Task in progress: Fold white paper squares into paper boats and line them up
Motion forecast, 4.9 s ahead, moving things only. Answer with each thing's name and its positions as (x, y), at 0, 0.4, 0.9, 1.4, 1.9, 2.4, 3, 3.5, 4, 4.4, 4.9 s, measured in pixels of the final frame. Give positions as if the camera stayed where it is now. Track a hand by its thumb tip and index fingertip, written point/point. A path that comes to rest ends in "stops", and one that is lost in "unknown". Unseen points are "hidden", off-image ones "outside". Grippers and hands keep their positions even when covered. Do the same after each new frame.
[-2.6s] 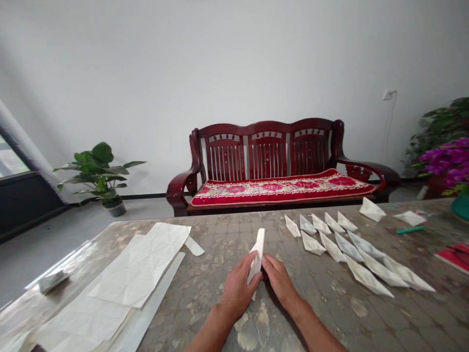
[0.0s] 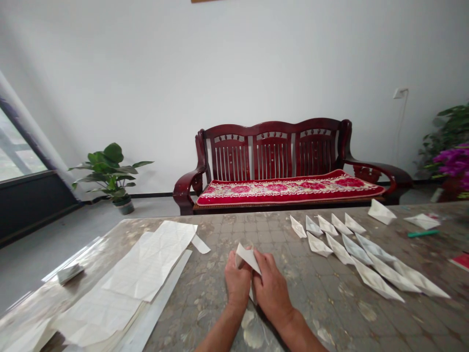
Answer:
folded white paper: (249, 262) (254, 270) (257, 271) (261, 274) (265, 278) stops
left hand: (249, 257)/(247, 250) (250, 260)/(253, 253) (252, 261)/(252, 258) (248, 266)/(256, 264) (250, 275)/(261, 267) (252, 290)/(262, 283) (263, 317)/(267, 295) (259, 292)/(264, 285) (260, 294)/(266, 282) (263, 303)/(263, 280) (264, 297)/(269, 283)
right hand: (262, 273)/(252, 251) (268, 270)/(256, 252) (269, 270)/(257, 254) (277, 272)/(265, 258) (282, 276)/(269, 270) (291, 286)/(272, 274) (282, 290)/(270, 278) (276, 283)/(272, 272) (272, 291)/(267, 271) (273, 290)/(268, 271) (273, 286)/(270, 270)

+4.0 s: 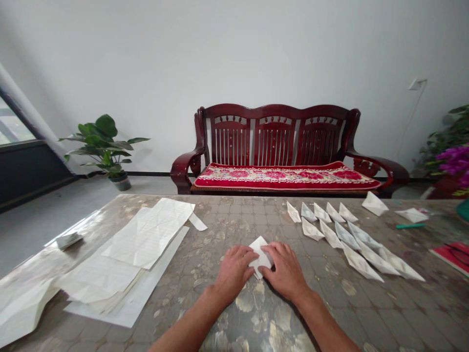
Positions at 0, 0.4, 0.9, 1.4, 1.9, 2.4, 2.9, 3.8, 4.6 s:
left hand: (252, 268)/(259, 259) (255, 276)/(257, 257) (256, 272)/(261, 260) (265, 298)/(269, 265) (261, 294)/(268, 265) (263, 290)/(272, 268) (256, 263)/(254, 245) (244, 247)/(253, 250) (255, 256)/(261, 242)
right hand: (264, 267)/(261, 250) (265, 266)/(261, 250) (265, 263)/(263, 248) (273, 254)/(272, 238) (278, 246)/(275, 234) (257, 257)/(251, 243) (263, 238)/(260, 226) (276, 246)/(268, 248) (273, 246)/(264, 247)

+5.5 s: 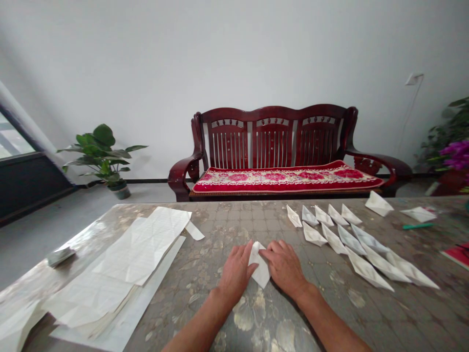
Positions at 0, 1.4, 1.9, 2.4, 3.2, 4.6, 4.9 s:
folded white paper: (259, 264) (264, 266) (264, 260) (258, 253) (259, 258) (264, 260) (266, 260)
left hand: (252, 264)/(254, 243) (270, 280)/(266, 251) (270, 272)/(266, 247) (251, 250)/(251, 245) (250, 271)/(255, 249) (250, 252)/(251, 256) (251, 250)/(249, 255)
right hand: (268, 256)/(262, 258) (268, 250)/(266, 238) (280, 246)/(274, 236) (271, 258)/(265, 252) (271, 270)/(260, 248) (276, 251)/(278, 258) (278, 252)/(282, 258)

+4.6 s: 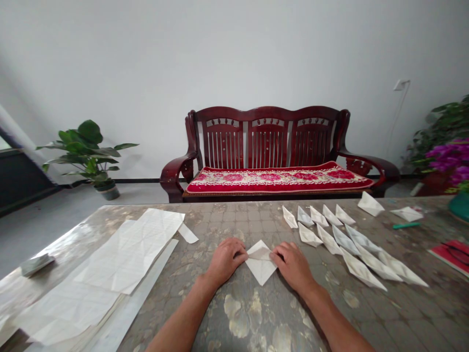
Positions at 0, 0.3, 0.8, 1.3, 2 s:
left hand: (246, 254)/(247, 259) (247, 253)/(244, 257) (246, 252)/(243, 257) (244, 253)/(249, 250) (247, 256)/(259, 249)

